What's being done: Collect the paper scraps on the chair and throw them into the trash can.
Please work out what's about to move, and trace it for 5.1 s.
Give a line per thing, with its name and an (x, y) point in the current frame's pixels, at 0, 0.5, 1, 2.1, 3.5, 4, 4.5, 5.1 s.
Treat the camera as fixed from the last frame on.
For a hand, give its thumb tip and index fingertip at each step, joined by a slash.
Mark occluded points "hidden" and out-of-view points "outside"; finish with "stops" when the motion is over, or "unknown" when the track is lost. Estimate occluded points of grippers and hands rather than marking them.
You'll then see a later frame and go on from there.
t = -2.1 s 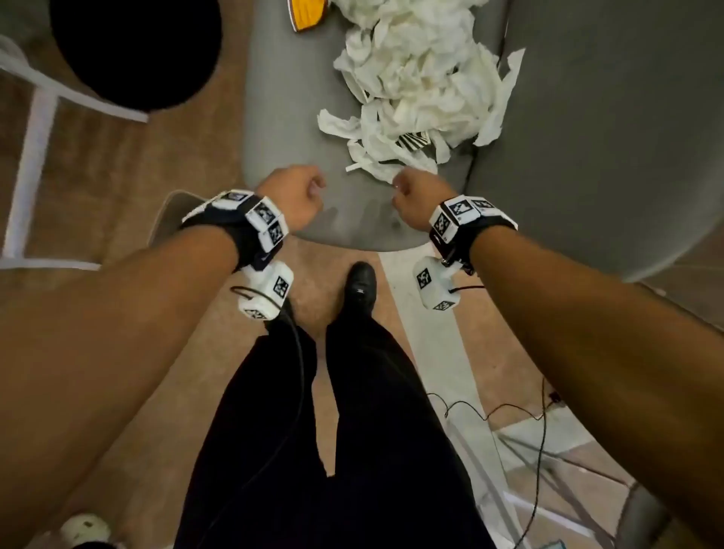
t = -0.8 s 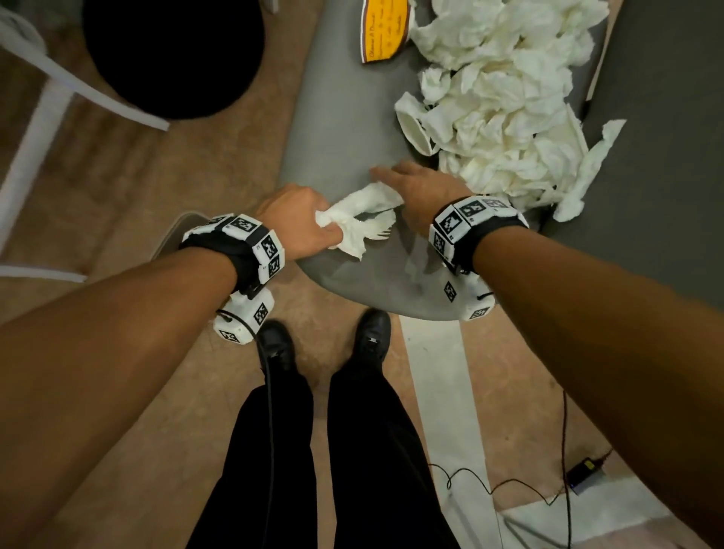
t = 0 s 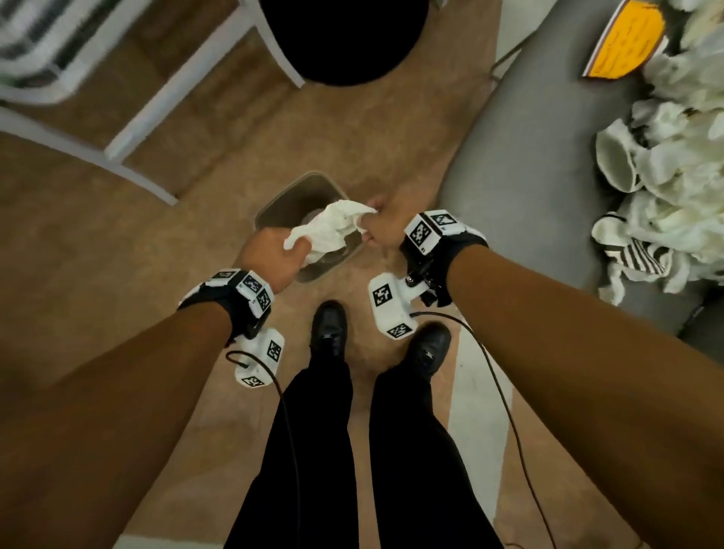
crumpled white paper scrap: (329, 226) (298, 233) hidden hidden hidden hidden hidden hidden
crushed white paper cup with scrap: (618, 156) (618, 156) (618, 156) hidden (535, 203) (355, 208) (302, 224) hidden
black-and-white striped paper cup: (633, 249) (633, 249) (633, 249) (609, 203) hidden hidden (318, 242) hidden
left hand: (310, 236)/(301, 252) (299, 227)/(277, 215) (394, 145)/(394, 136) (612, 187)/(624, 169) (513, 194)/(529, 187) (331, 209)/(337, 203) (291, 236)/(286, 221) (504, 152)/(506, 153)
right hand: (355, 225)/(357, 225) (326, 232)/(331, 209) (465, 177)/(468, 160) (649, 256)/(648, 229) (653, 241)/(649, 203) (386, 186)/(378, 178) (319, 206)/(323, 184) (571, 179)/(548, 172)

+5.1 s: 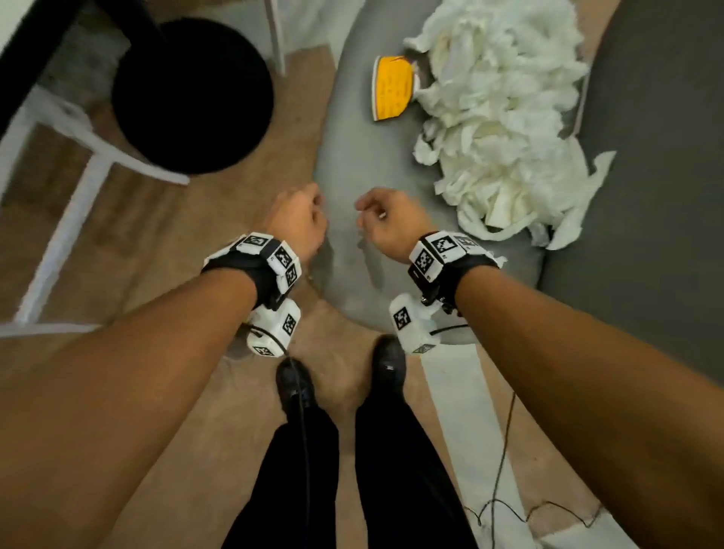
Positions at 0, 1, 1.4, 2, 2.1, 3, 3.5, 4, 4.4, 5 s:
large bunch of white paper scraps: (489, 204) (465, 225) (419, 229) (387, 249) (385, 253) (256, 288) (168, 322) (201, 316) (210, 316) hidden
left hand: (316, 215)/(321, 212) (433, 228)/(436, 204) (415, 250)/(404, 224) (361, 259)/(353, 243) (366, 254)/(347, 224) (268, 286)/(267, 280) (191, 328)/(178, 313) (211, 326)/(187, 311) (210, 324)/(199, 303) (338, 218)/(333, 190)
right hand: (368, 218)/(355, 216) (472, 237)/(472, 226) (421, 246)/(426, 242) (436, 287)/(415, 228) (435, 271)/(415, 221) (274, 289)/(271, 267) (198, 318)/(194, 301) (229, 326)/(232, 289) (243, 320)/(236, 285) (374, 225)/(371, 209)

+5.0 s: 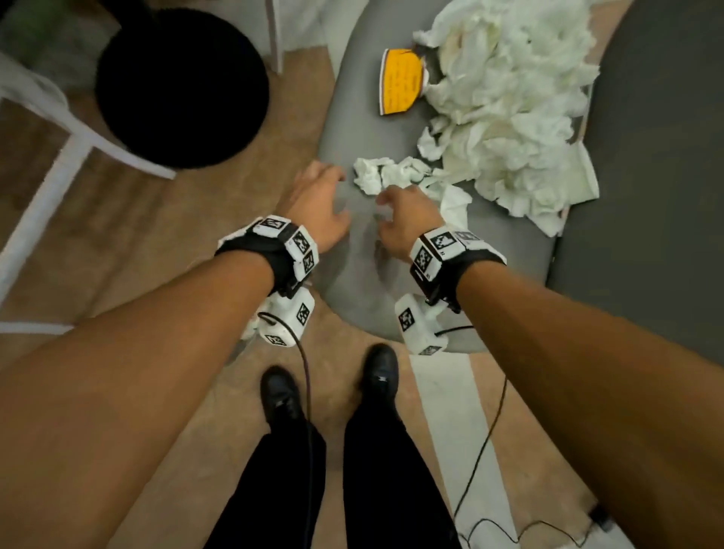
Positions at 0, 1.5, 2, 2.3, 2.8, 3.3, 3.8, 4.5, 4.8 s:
small bunch of white paper scraps: (409, 179) (302, 233) (195, 317) (205, 320) hidden hidden hidden hidden hidden
white paper cup: (580, 173) (580, 173) (580, 173) (580, 173) (580, 173) (575, 163) (557, 171) (426, 185) (326, 256)
wad of white paper scraps: hidden hidden hidden hidden (454, 147) (443, 141) (422, 176) (348, 243) (273, 277)
left hand: (344, 213)/(340, 183) (294, 247)/(299, 239) (197, 340)/(194, 309) (191, 335)/(186, 307) (330, 200)/(337, 195) (476, 169)/(486, 158) (424, 187)/(412, 202) (324, 243)/(315, 256) (253, 275)/(254, 277)
right hand: (382, 222)/(379, 206) (309, 238)/(301, 230) (199, 329)/(196, 296) (217, 327)/(226, 306) (385, 218)/(385, 202) (563, 185)/(570, 172) (559, 185)/(566, 179) (426, 202)/(435, 193) (323, 261)/(335, 252)

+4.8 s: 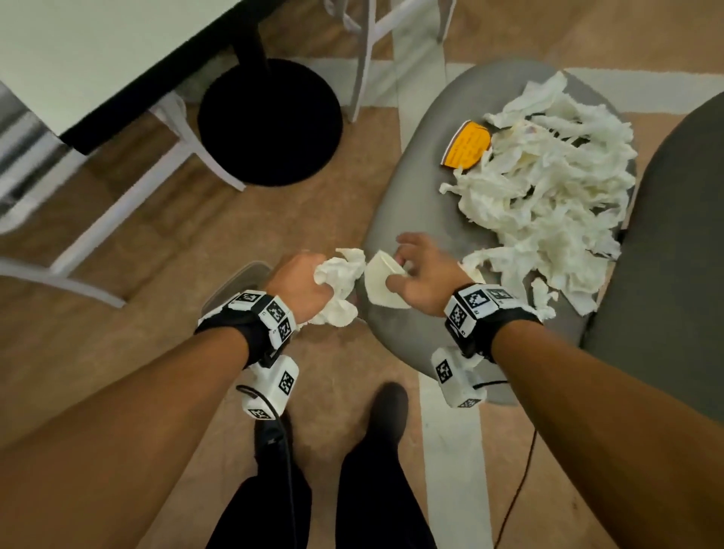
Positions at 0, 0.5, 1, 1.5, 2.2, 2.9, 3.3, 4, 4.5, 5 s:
white paper cup: (384, 280) (295, 314) (270, 307) hidden hidden hidden hidden hidden hidden hidden
wad of white paper scraps: (338, 286) (247, 308) (249, 321) hidden hidden hidden hidden hidden hidden hidden
flattened white paper cup: (464, 286) (464, 286) (464, 286) (464, 286) (464, 286) (439, 309) (423, 323) hidden hidden hidden
bunch of white paper strips: (511, 269) (511, 269) (511, 269) (511, 269) (493, 290) (499, 286) (456, 298) (465, 286) (369, 276) (236, 314)
left hand: (323, 280)/(322, 283) (246, 295)/(242, 283) (239, 320)/(246, 299) (353, 263)/(359, 247) (491, 310)/(493, 279) (478, 305)/(479, 279) (454, 316)/(457, 297) (445, 294)/(444, 285) (376, 284)/(369, 282) (237, 315)/(223, 301)
right hand: (387, 281)/(397, 277) (287, 322)/(301, 311) (261, 326)/(278, 310) (367, 274)/(364, 276) (509, 314)/(498, 311) (535, 322)/(532, 305) (461, 301)/(464, 290) (509, 301)/(503, 295) (376, 288)/(373, 290) (264, 315)/(258, 308)

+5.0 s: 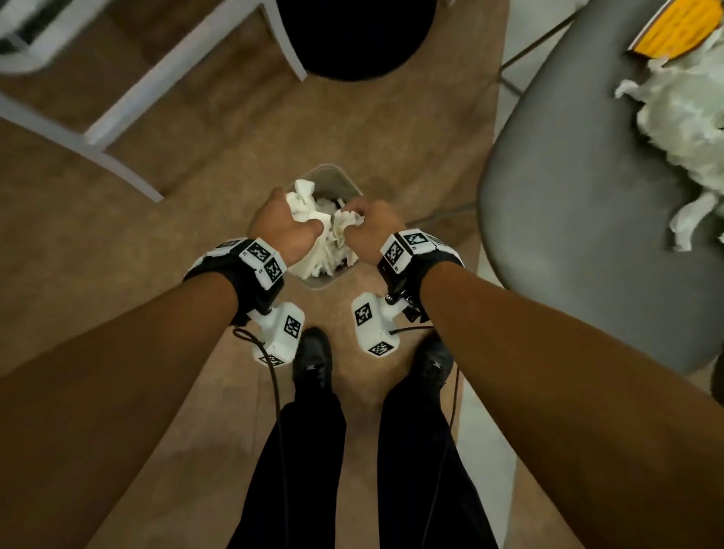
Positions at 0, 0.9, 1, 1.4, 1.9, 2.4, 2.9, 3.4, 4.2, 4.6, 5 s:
bunch of white paper strips: (319, 221) (379, 204) hidden hidden hidden hidden hidden hidden hidden hidden hidden
flattened orange paper cup: (679, 27) (679, 27) (679, 27) (679, 27) (696, 35) (612, 95) (528, 134) (527, 123) (530, 146) (404, 153) (289, 188)
tangle of long white paper scraps: hidden hidden (682, 108) (682, 108) (698, 134) (672, 133) (541, 186) (537, 151) (548, 198) (420, 188) (313, 205)
small twisted white paper strip: hidden hidden hidden hidden hidden hidden hidden hidden hidden (446, 145) (421, 153)
left hand: (317, 223)/(298, 204) (386, 134)/(396, 131) (440, 119)/(453, 112) (672, 86)/(680, 48) (675, 99)/(678, 89) (606, 111)/(631, 96) (544, 148)/(532, 75) (562, 142)/(554, 113) (544, 173)/(534, 151) (426, 175)/(415, 162) (298, 201)/(284, 178)
right hand: (350, 228)/(341, 218) (433, 172)/(427, 175) (484, 162)/(468, 158) (723, 126)/(682, 158) outside/(712, 178) (716, 146)/outside (587, 173)/(567, 172) (542, 141)/(546, 138) (597, 213)/(594, 207) (426, 185)/(427, 174) (312, 208)/(309, 202)

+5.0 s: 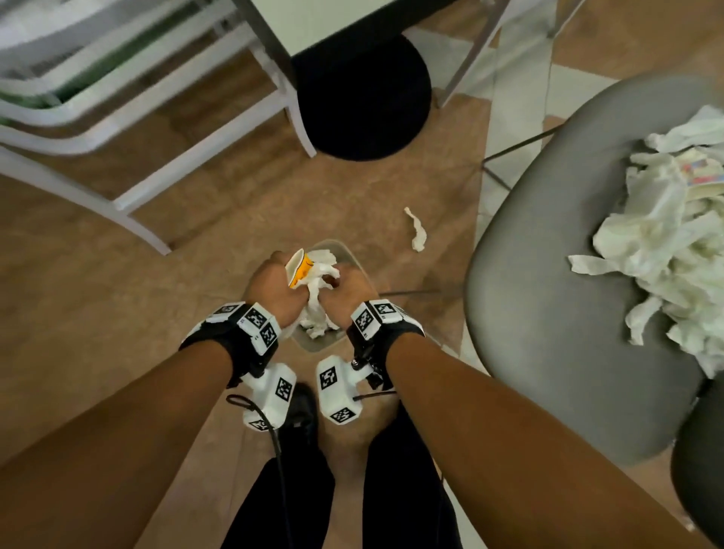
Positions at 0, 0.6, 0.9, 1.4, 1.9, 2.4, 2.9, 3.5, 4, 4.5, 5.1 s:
flattened orange paper cup: (300, 268) (313, 271) (296, 230) (296, 230) (296, 230) (296, 230) (296, 230) hidden hidden hidden hidden
tangle of long white paper scraps: (319, 283) (329, 292) (307, 247) (307, 247) (307, 247) (307, 247) (307, 247) (307, 247) hidden hidden hidden
small twisted white paper strip: (416, 230) (416, 230) (416, 230) (404, 225) (390, 219) (361, 184) (324, 296) hidden hidden hidden hidden
clump of white paper scraps: (628, 240) (628, 240) (628, 240) (628, 240) (628, 240) (628, 240) (628, 240) (628, 240) (628, 240) (631, 242) (627, 262)
left hand: (308, 282)/(296, 260) (301, 285)/(313, 270) (303, 272)/(304, 268) (273, 227)/(284, 215) (271, 213)/(287, 202) (253, 279)/(262, 253) (292, 328)/(309, 299) (397, 277)/(398, 242) (650, 292)/(693, 248) (608, 280)/(613, 270) (572, 281)/(597, 267)
right hand: (320, 290)/(316, 281) (351, 298)/(346, 297) (353, 251)/(353, 250) (387, 228)/(386, 228) (381, 243)/(390, 230) (366, 201)/(374, 196) (332, 310)/(337, 321) (415, 297)/(413, 303) (687, 330)/(673, 321) (689, 296)/outside (661, 292)/(676, 281)

